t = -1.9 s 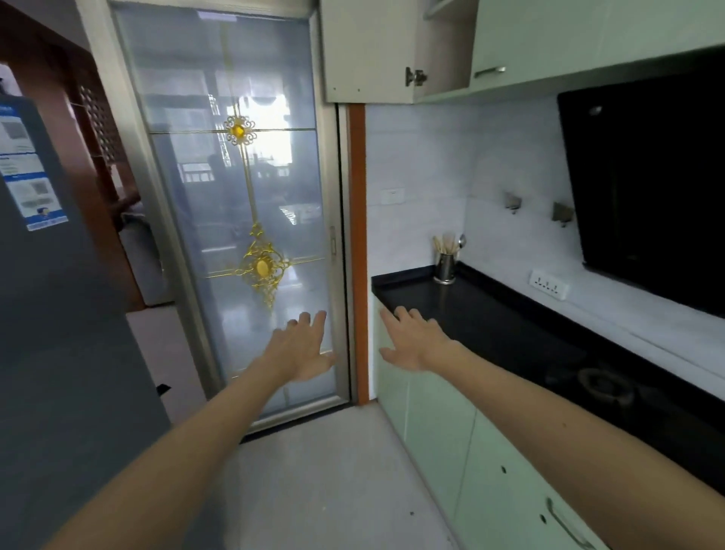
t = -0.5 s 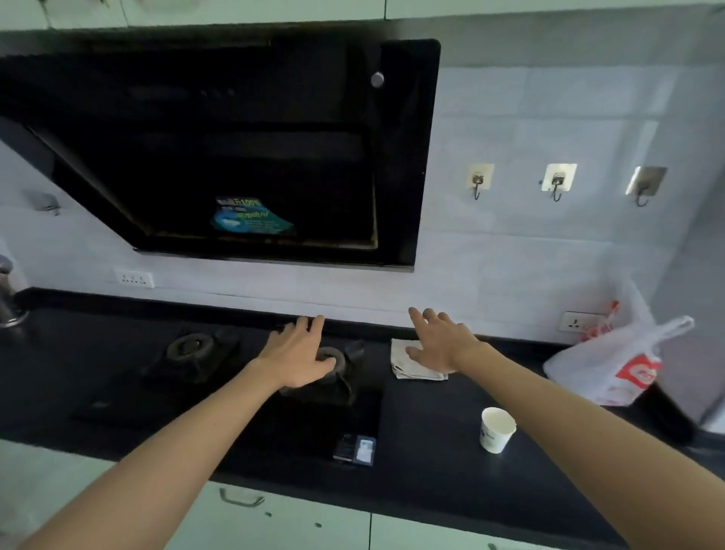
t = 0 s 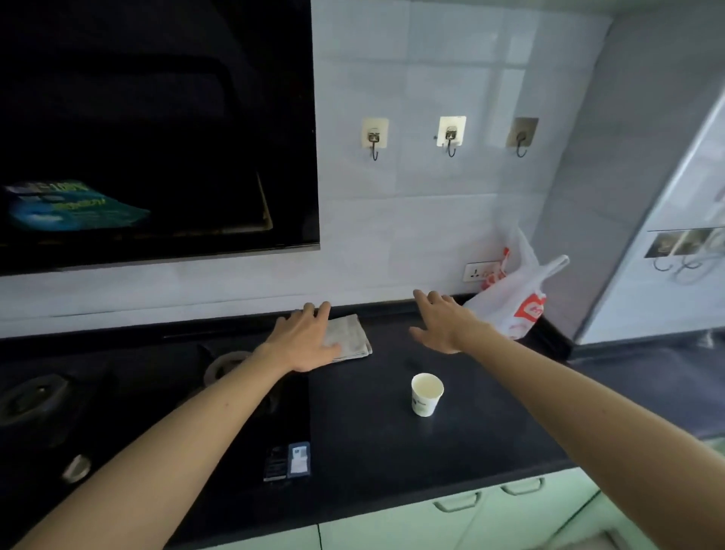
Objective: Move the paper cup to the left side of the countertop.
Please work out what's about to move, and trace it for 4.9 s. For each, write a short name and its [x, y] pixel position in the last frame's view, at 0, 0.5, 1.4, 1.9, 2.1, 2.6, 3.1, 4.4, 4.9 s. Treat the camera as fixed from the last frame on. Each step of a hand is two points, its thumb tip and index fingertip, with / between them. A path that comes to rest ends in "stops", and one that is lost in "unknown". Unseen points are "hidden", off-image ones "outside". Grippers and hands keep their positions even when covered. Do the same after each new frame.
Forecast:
white paper cup: [426, 394] [426, 394] [426, 394] [426, 394] [426, 391] [420, 346] [417, 294] [236, 335] outside
left hand: [340, 344]/[328, 303] [389, 336]/[379, 303] [412, 394]/[395, 366] [412, 407]/[396, 380] [408, 400]/[395, 387] [390, 339]/[407, 351] [386, 291]/[408, 302] [180, 349]/[213, 353] outside
right hand: [410, 328]/[419, 295] [445, 329]/[459, 301] [447, 391]/[446, 359] [428, 409]/[430, 371] [426, 404]/[429, 372] [419, 356]/[424, 326] [418, 304]/[421, 273] [234, 353]/[230, 304] outside

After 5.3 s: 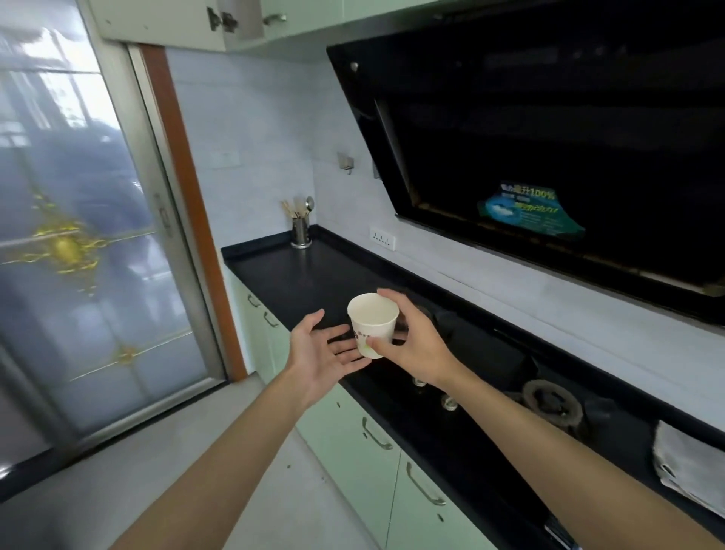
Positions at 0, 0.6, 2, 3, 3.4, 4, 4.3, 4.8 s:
white paper cup: [373, 323] [319, 273] [220, 230] [237, 218] [264, 216] [303, 219] [310, 222] [308, 250]
left hand: [330, 312]/[351, 331] [278, 272]/[301, 282] [190, 232]/[211, 244] [215, 218]/[230, 230] [248, 216]/[260, 227] [290, 215]/[299, 225] [301, 220]/[310, 229] [303, 249]/[309, 259]
right hand: [369, 340]/[378, 292] [317, 286]/[319, 248] [216, 241]/[221, 214] [234, 224]/[240, 207] [262, 223]/[267, 206] [298, 225]/[308, 212] [303, 227]/[316, 217] [300, 253]/[314, 247]

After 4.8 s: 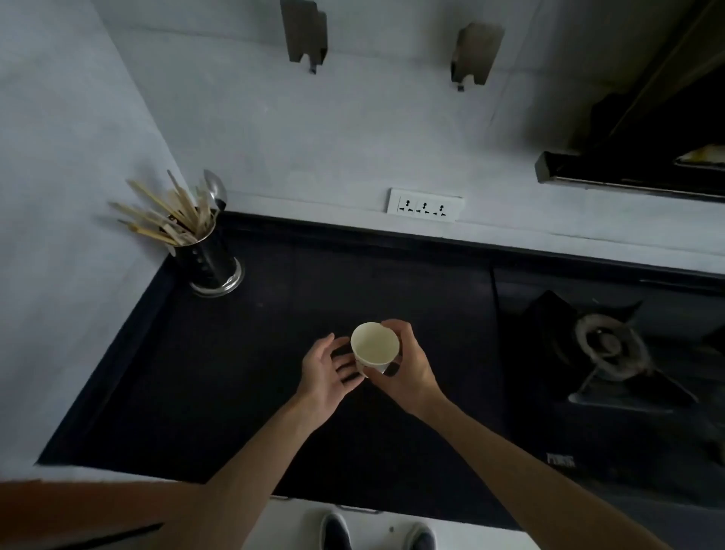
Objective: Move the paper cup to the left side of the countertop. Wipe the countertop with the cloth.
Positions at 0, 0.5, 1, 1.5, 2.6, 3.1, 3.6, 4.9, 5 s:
white paper cup: [375, 347] [378, 367] [379, 371] [377, 372] [377, 372] [377, 372] hidden hidden hidden
left hand: [333, 337]/[351, 343] [333, 353]/[348, 358] [340, 355]/[353, 357] [368, 365]/[358, 337] [633, 378]/[631, 308] outside outside outside outside
right hand: [361, 364]/[381, 328] [364, 385]/[386, 348] [366, 389]/[387, 353] [391, 399]/[403, 348] [678, 390]/[715, 328] outside outside unknown

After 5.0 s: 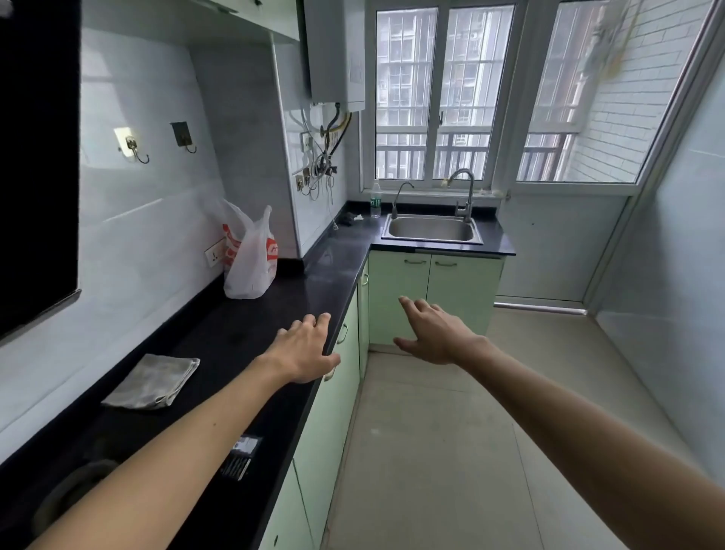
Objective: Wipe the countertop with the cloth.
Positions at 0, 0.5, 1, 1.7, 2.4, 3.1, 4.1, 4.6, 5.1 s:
left hand: [338, 352]/[326, 309] [374, 294]/[359, 265] [375, 276]/[362, 252] [339, 240]/[330, 224] [282, 237]/[269, 232] [224, 292]/[200, 294] [246, 379]/[214, 384] [249, 382]/[216, 387] [247, 386]/[216, 388]
right hand: [394, 337]/[402, 292] [427, 291]/[429, 258] [422, 272]/[423, 243] [380, 228]/[385, 209] [316, 227]/[312, 213] [257, 273]/[238, 264] [241, 348]/[217, 342] [180, 366]/[157, 362] [150, 393]/[125, 395]

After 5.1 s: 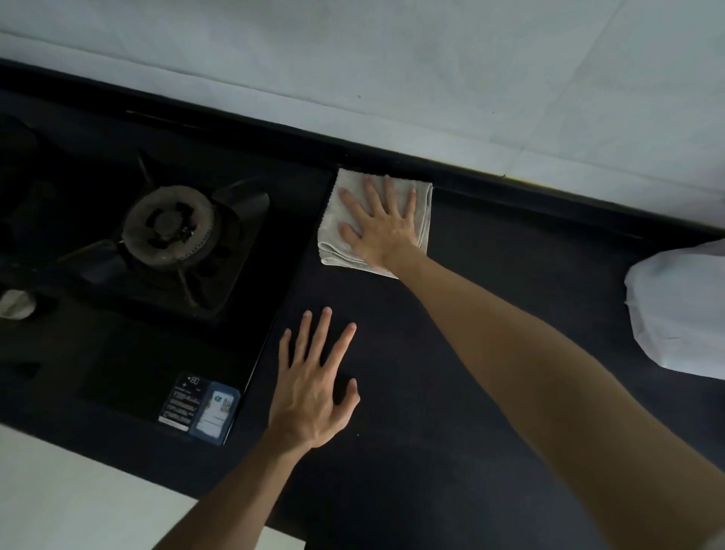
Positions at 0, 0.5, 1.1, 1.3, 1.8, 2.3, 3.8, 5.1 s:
folded gray cloth: [375, 223] [476, 319] [456, 308] [458, 366] [444, 323] [426, 322] [567, 401] [462, 286]
right hand: [342, 224]/[344, 190] [430, 297]/[432, 255] [407, 279]/[415, 240] [395, 330]/[406, 284] [386, 297]/[395, 255] [373, 297]/[377, 256] [499, 362]/[514, 316] [414, 265]/[420, 227]

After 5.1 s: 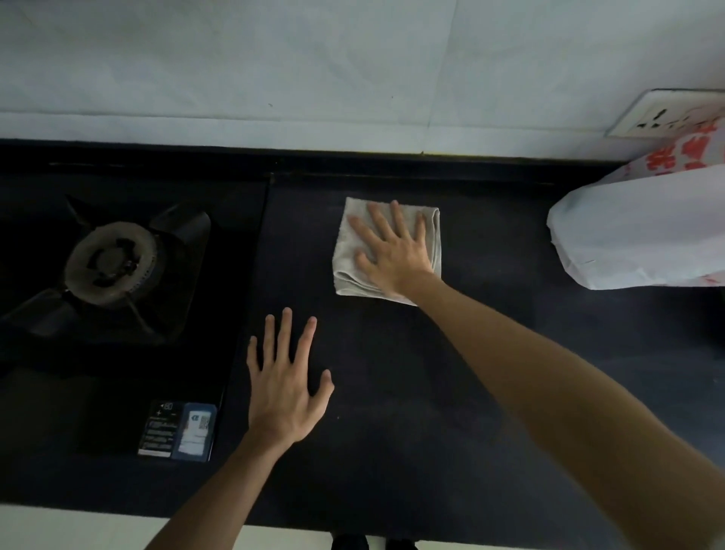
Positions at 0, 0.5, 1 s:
folded gray cloth: [387, 251] [480, 300] [351, 251]
right hand: [359, 250]/[358, 215] [444, 292]/[459, 253] [316, 251]/[320, 213]

